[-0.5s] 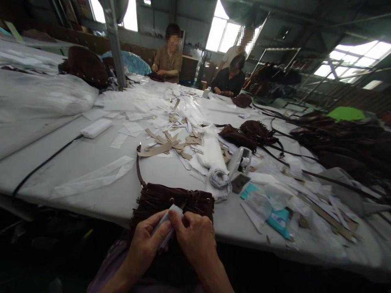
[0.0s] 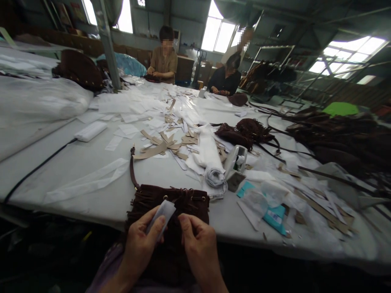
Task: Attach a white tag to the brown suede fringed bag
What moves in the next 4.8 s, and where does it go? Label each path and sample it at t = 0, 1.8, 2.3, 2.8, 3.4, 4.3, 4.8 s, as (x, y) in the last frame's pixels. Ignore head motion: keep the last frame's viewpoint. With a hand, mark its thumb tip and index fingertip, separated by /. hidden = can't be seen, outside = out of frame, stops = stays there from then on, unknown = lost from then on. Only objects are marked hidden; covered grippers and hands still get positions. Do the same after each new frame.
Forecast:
white paper tag sleeve: (161, 219) (166, 223) (167, 224) (168, 218) (167, 219) (170, 218) (175, 222)
strip of clear tape: hidden hidden (238, 181) (218, 199) hidden hidden hidden
left hand: (166, 216)/(165, 207) (163, 225)/(163, 226) (164, 226)/(164, 227) (166, 223)/(166, 223) (166, 223)/(165, 226) (167, 216)/(166, 223) (171, 223)/(174, 221)
right hand: (183, 214)/(178, 229) (241, 165)/(241, 173) (240, 181)/(237, 190) (223, 198)/(223, 204) (166, 217)/(171, 235) (177, 223)/(169, 227) (177, 224)/(167, 238)

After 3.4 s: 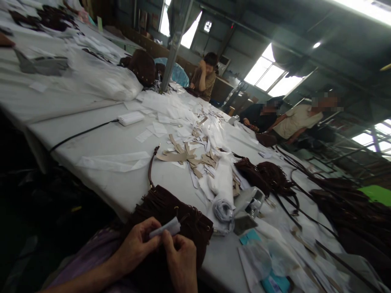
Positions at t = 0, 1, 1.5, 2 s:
brown suede fringed bag: (168, 232) (168, 233) (168, 231) (167, 218)
white paper tag sleeve: (166, 230) (171, 231) (173, 237) (168, 228)
left hand: (165, 234)/(162, 236) (171, 229)/(166, 235) (171, 237)/(170, 234) (164, 199)/(162, 202)
right hand: (166, 228)/(163, 248) (178, 241)/(165, 239) (176, 241)/(159, 249) unknown

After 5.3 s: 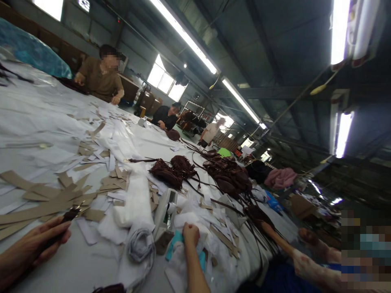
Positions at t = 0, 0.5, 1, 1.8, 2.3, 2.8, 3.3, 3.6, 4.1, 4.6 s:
brown suede fringed bag: hidden hidden (103, 290) outside outside outside outside outside outside outside
small white tissue piece: (185, 221) (188, 219) (187, 221) (94, 215) (98, 223) (98, 222) (102, 219) (99, 224) (118, 210) (123, 208)
right hand: (186, 220)/(185, 227) (185, 218)/(186, 223) (196, 213)/(193, 219) (96, 209)/(100, 206) (99, 214)/(98, 229) (95, 219)/(99, 223) (106, 210)/(104, 228) (99, 221)/(102, 228) (126, 208)/(126, 209) (132, 204)/(130, 206)

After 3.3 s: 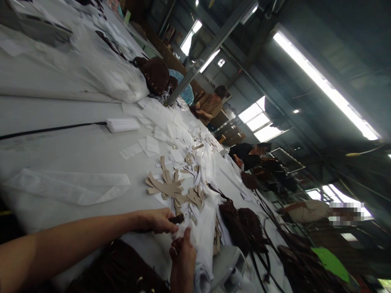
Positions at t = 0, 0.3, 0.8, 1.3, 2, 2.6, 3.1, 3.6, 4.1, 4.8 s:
small white tissue piece: (182, 230) (180, 233) (192, 232) (196, 235) (192, 233) (188, 231) (189, 227) (188, 221) (193, 224) (185, 212)
left hand: (183, 232)/(171, 232) (183, 232)/(170, 234) (186, 222)/(181, 232) (187, 230)/(185, 234) (185, 233)/(185, 237) (185, 235)/(178, 241) (186, 229)/(184, 222) (179, 228)/(185, 217) (180, 231)/(189, 216) (181, 206)/(178, 210)
right hand: (189, 226)/(179, 238) (183, 232)/(179, 238) (199, 237)/(197, 238) (205, 239)/(201, 238) unknown

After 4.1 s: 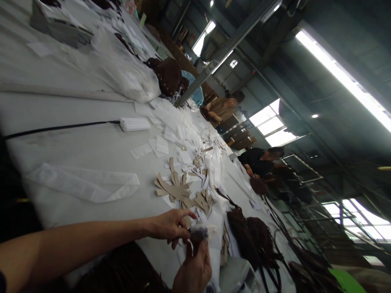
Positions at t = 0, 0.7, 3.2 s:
brown suede fringed bag: (124, 272) (124, 271) (131, 247)
small white tissue piece: (201, 233) (193, 219) (199, 237)
left hand: (188, 239)/(197, 223) (189, 212)/(186, 216) (173, 233)/(168, 238)
right hand: (206, 239)/(201, 234) (192, 230)/(187, 231) (193, 241)/(180, 243)

